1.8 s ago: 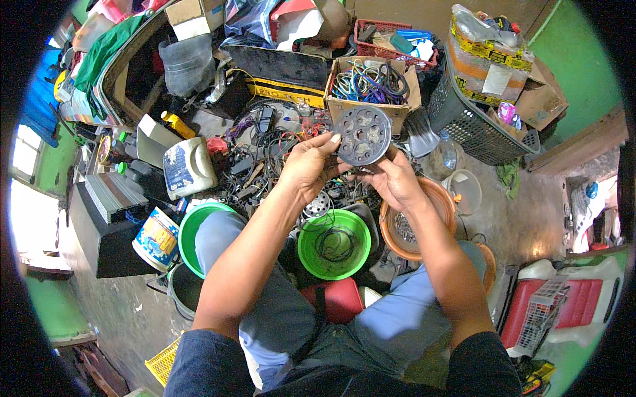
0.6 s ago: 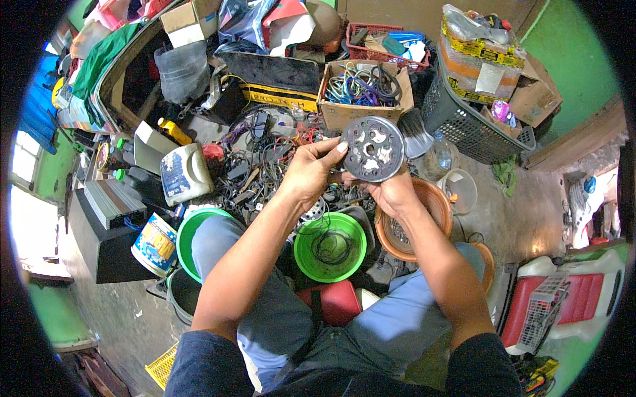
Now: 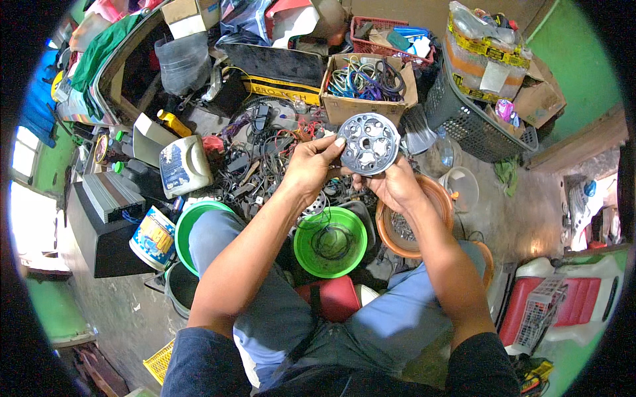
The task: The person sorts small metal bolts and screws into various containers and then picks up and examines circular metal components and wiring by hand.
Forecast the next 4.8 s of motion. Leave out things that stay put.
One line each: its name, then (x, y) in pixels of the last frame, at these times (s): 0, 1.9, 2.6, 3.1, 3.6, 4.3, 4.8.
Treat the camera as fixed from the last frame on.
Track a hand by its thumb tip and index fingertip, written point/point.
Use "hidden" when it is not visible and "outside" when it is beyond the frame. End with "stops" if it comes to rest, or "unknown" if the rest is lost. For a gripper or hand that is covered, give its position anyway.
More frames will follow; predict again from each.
round metal clutch plate: (368, 144) (350, 127) (359, 130) (359, 133) (338, 163) (334, 235) (332, 236)
left hand: (342, 140)/(350, 139) (328, 125)/(332, 126) (341, 130)/(337, 123) (343, 139)/(336, 122) (322, 170)/(315, 156) (324, 237)/(320, 230) (310, 230)/(298, 224)
right hand: (371, 152)/(357, 145) (393, 124)/(374, 126) (385, 129)/(383, 126) (387, 131)/(383, 133) (356, 160)/(352, 160) (345, 238)/(351, 233) (363, 234)/(370, 222)

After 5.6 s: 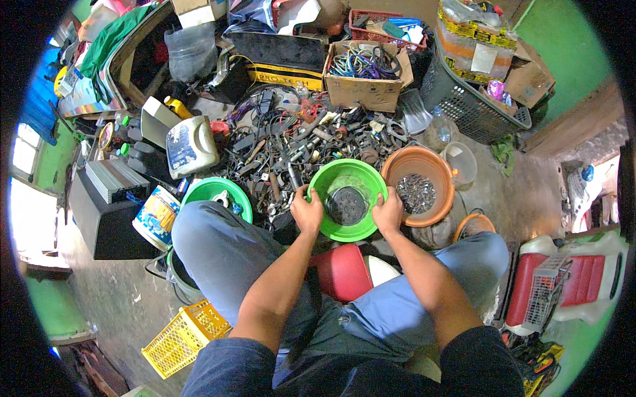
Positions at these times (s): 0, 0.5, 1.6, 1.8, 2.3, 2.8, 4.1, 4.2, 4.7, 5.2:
round metal clutch plate: (347, 205) (351, 224) (349, 217) stops
bright green plastic bowl: (347, 199) (349, 212) stops
thin black wire loop: hidden hidden hidden hidden (321, 164) (351, 149) (352, 208) (351, 210) (346, 213) hidden
left hand: (313, 190)/(306, 187) (321, 206)/(313, 203) (311, 195)/(306, 181) (314, 190)/(305, 178) (313, 161)/(311, 157) (356, 130)/(353, 136) (337, 201)/(338, 195) (334, 209)/(334, 202) (329, 214)/(317, 204) (322, 204)/(319, 180)
right hand: (381, 196)/(384, 193) (375, 207)/(386, 193) (327, 186)/(330, 173) (327, 183)/(329, 177) (329, 160)/(332, 155) (361, 124)/(363, 122) (369, 196)/(374, 193) (368, 203)/(373, 199) (354, 201)/(357, 190) (337, 187)/(334, 170)

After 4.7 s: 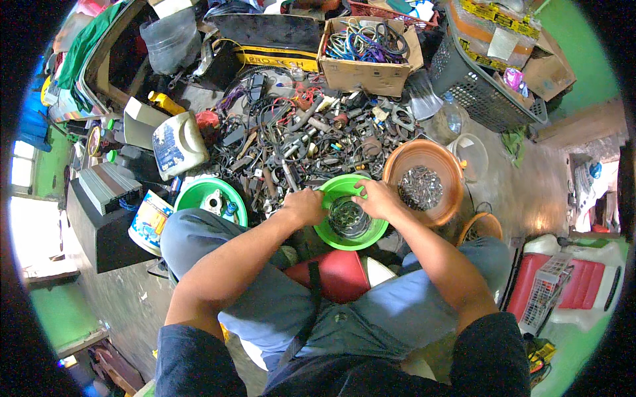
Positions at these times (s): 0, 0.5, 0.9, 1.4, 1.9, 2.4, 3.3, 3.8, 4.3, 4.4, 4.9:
coiled black cable: hidden hidden hidden hidden (341, 141) (384, 159) (382, 131) (379, 137) (364, 156) (361, 159) (353, 202)
left hand: (328, 215)/(316, 202) (321, 202)/(317, 175) (318, 193)/(316, 176) (325, 184)/(317, 165) (341, 145)/(337, 121) (353, 151)/(353, 157) (343, 133)/(342, 120) (346, 134)/(344, 125) (338, 155)/(340, 146) (341, 160)/(344, 153) (334, 192)/(332, 182)
right hand: (355, 200)/(359, 187) (338, 182)/(334, 163) (340, 171)/(337, 149) (345, 153)/(343, 144) (358, 140)/(353, 136) (419, 157)/(422, 148) (411, 140)/(413, 134) (412, 138)/(412, 134) (391, 152)/(391, 142) (387, 155)/(387, 145) (374, 186)/(371, 186)

